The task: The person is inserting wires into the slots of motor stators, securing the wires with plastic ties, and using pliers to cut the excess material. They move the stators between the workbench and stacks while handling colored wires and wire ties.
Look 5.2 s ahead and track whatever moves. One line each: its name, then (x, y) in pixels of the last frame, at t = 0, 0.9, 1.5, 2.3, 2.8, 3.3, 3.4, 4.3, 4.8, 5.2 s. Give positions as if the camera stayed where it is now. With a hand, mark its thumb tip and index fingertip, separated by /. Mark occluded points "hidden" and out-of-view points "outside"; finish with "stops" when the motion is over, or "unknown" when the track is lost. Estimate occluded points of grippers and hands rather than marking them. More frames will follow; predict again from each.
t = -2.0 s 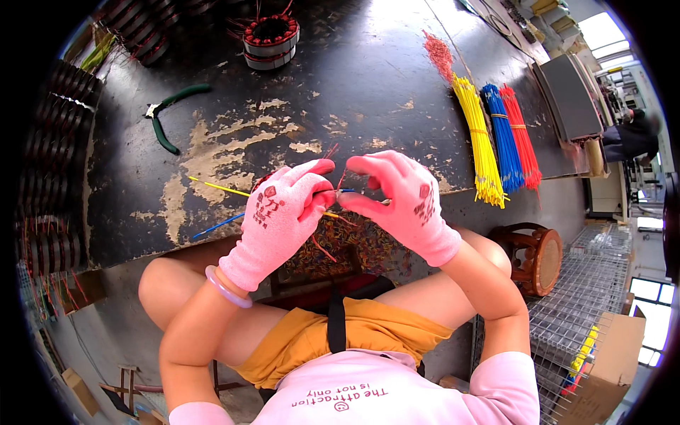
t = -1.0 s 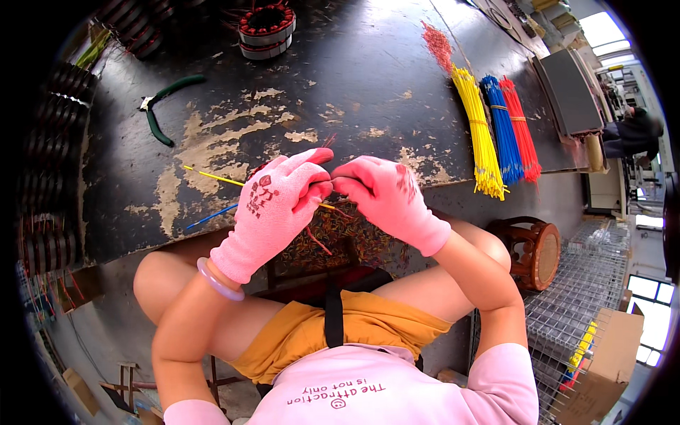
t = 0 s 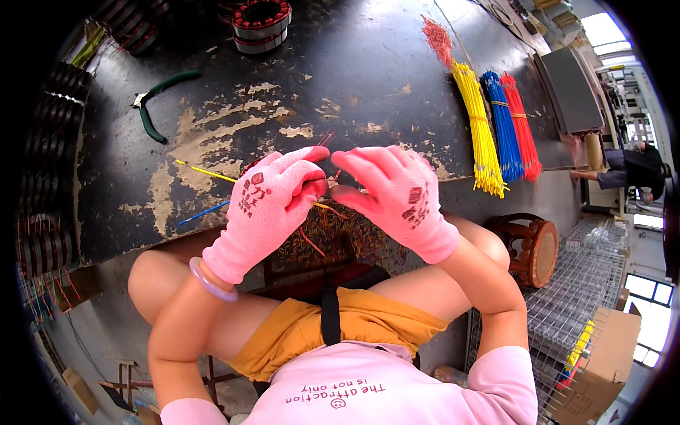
motor stator with red windings and colored leads: (270, 186) (283, 195) (276, 195) (282, 200) (282, 200) (282, 200) (282, 200) hidden hidden hidden
blue lead wire: (218, 206) (214, 202) (287, 178) (226, 172) stops
red lead wire: hidden hidden (521, 151) (189, 199) (222, 223) (211, 198) (211, 198) (226, 200) stops
left hand: (309, 188)/(314, 176) (287, 167)/(299, 142) (278, 166)/(291, 144) (293, 188)/(308, 172) (286, 157)/(288, 135) (298, 169)/(301, 159) (296, 168)/(302, 157) (314, 176)/(314, 169) stops
right hand: (335, 185)/(347, 172) (329, 166)/(338, 169) (532, 196)/(531, 200) (361, 192)/(375, 187) (305, 161)/(301, 154) (331, 165)/(329, 153) (331, 165)/(326, 153) (332, 178)/(331, 180) (330, 161)/(331, 169) (339, 176)/(338, 144)

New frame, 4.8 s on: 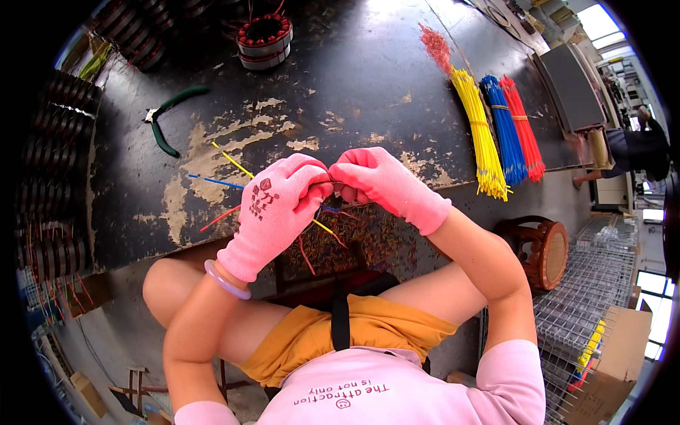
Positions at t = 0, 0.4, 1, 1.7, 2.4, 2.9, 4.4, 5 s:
blue lead wire: (236, 186) (236, 186) (236, 186) (236, 186) (236, 186) (236, 186) (304, 201) (312, 197)
red lead wire: (237, 208) (237, 208) (236, 208) (238, 209) (234, 206) (236, 202) (318, 185) (325, 184)
left hand: (320, 189)/(322, 181) (321, 189)/(322, 182) (321, 188)/(323, 180) (323, 190)/(324, 182) (317, 192)/(320, 187) (321, 190)/(323, 181) (290, 240)/(312, 170) (301, 238)/(317, 170)
right hand: (335, 173)/(337, 181) (344, 187)/(342, 156) (341, 188)/(341, 178) (345, 184)/(341, 182) (393, 198)/(403, 200) (341, 183)/(336, 198) (326, 180)/(351, 190) (337, 172)/(357, 177)

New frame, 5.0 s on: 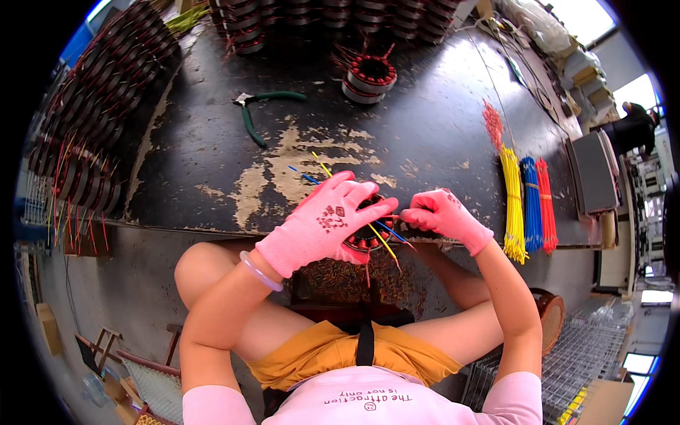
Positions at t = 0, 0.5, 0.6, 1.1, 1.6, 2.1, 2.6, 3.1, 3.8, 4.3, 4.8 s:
motor stator with red windings and colored leads: (367, 223) (373, 227) (379, 225) (348, 187) (338, 179) (340, 179) (339, 181) (339, 182) (339, 183) (337, 182) (328, 176)
blue lead wire: (380, 224) (312, 189) (313, 189) (360, 185) (347, 176) (351, 178) (342, 173) (344, 173) (340, 169) (341, 168) (327, 161)
red lead wire: (390, 217) (380, 200) (378, 197) (368, 180) (340, 175) (340, 175) (328, 179) (329, 180) (314, 181) (316, 191) (307, 181)
green-handled cutting pliers: (255, 105) (256, 106) (256, 106) (436, 148) (419, 211) (410, 204) (425, 214) (414, 207) (414, 203) (416, 192) (406, 199)
left hand: (356, 257)/(391, 203) (378, 245)/(381, 186) (377, 246)/(380, 185) (348, 215)/(361, 159) (331, 209)/(357, 153) (334, 207)/(358, 153) (338, 210)/(347, 145) (334, 212)/(351, 150) (325, 211)/(335, 146) (341, 208)/(332, 145) (339, 202)/(316, 142)
right hand: (402, 209)/(414, 218) (248, 139)/(285, 95) (252, 140)/(284, 104) (439, 160)/(410, 160) (417, 221)/(403, 238) (410, 209)/(393, 228) (430, 217)/(406, 236) (414, 209)/(398, 230) (418, 203)/(396, 227) (417, 195)/(399, 217) (410, 197)/(390, 225)

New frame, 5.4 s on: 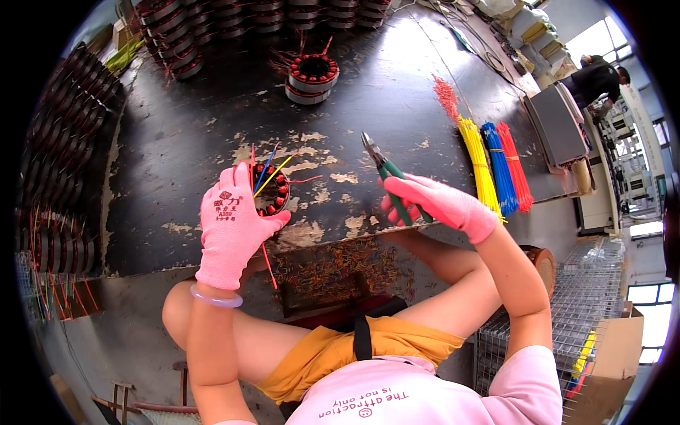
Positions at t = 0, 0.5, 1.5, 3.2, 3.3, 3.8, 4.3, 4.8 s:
motor stator with red windings and colored leads: (266, 190) (226, 210) (150, 215) (50, 214) stops
blue lead wire: (262, 172) (222, 189) (146, 195) hidden hidden hidden hidden hidden
red lead wire: (253, 191) (214, 220) (140, 226) (56, 314) stops
green-handled cutting pliers: (387, 171) (215, 118) stops
left hand: (279, 218)/(243, 163) (235, 235)/(202, 183) (173, 235)/(123, 189) (206, 209)/(181, 188) (222, 204)/(188, 172) (229, 201)/(192, 166) unknown
right hand: (379, 182)/(377, 192) (223, 134)/(233, 109) (394, 110)/(395, 82) (330, 178)/(317, 151) (338, 169)/(324, 146) (341, 163)/(332, 138) (342, 174)/(334, 145) (342, 177)/(334, 155)

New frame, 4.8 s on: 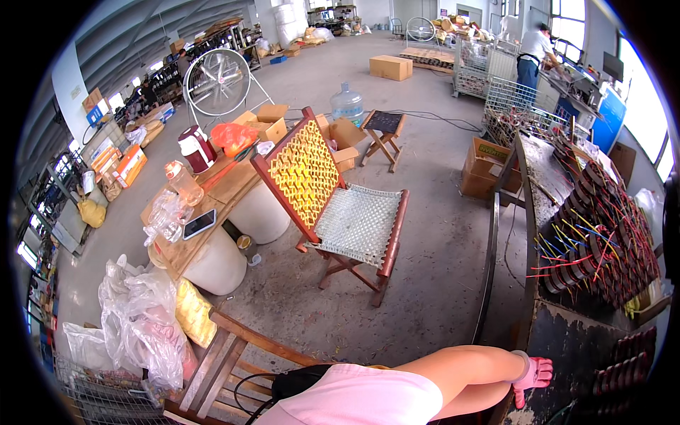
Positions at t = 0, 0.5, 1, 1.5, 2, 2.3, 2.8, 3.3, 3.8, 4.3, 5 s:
left hand: (513, 408)/(545, 384) (508, 407)/(540, 383) (513, 398)/(544, 377) outside outside outside outside outside outside outside outside

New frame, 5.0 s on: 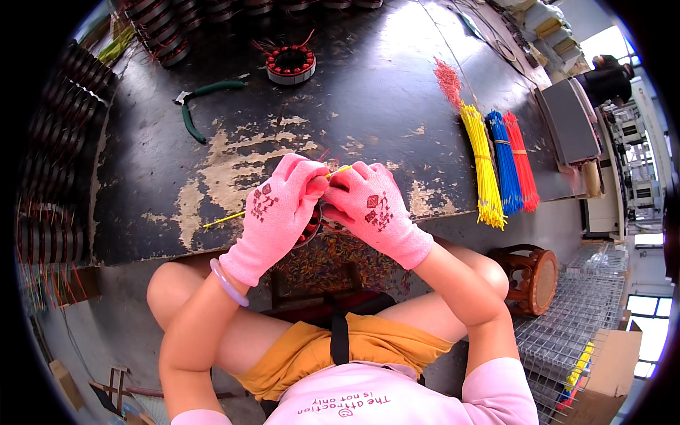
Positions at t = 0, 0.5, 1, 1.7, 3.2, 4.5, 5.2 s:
motor stator with red windings: (303, 221) (343, 207) (379, 217) (346, 234) (359, 195) hidden (282, 197)
yellow lead wire: (278, 200) (271, 195) (291, 179) (294, 175) (284, 182) (264, 203) (275, 205)
left hand: (318, 186)/(320, 171) (322, 181)/(325, 175) (347, 178)/(344, 167) (346, 175)/(341, 161) (344, 177)/(338, 159) (317, 195)/(319, 183) (336, 199)/(335, 190)
right hand: (330, 209)/(326, 195) (369, 194)/(366, 184) (400, 175)/(408, 173) (352, 211)/(360, 206) (352, 169)/(350, 156) (344, 192)/(339, 181) (351, 181)/(346, 180)

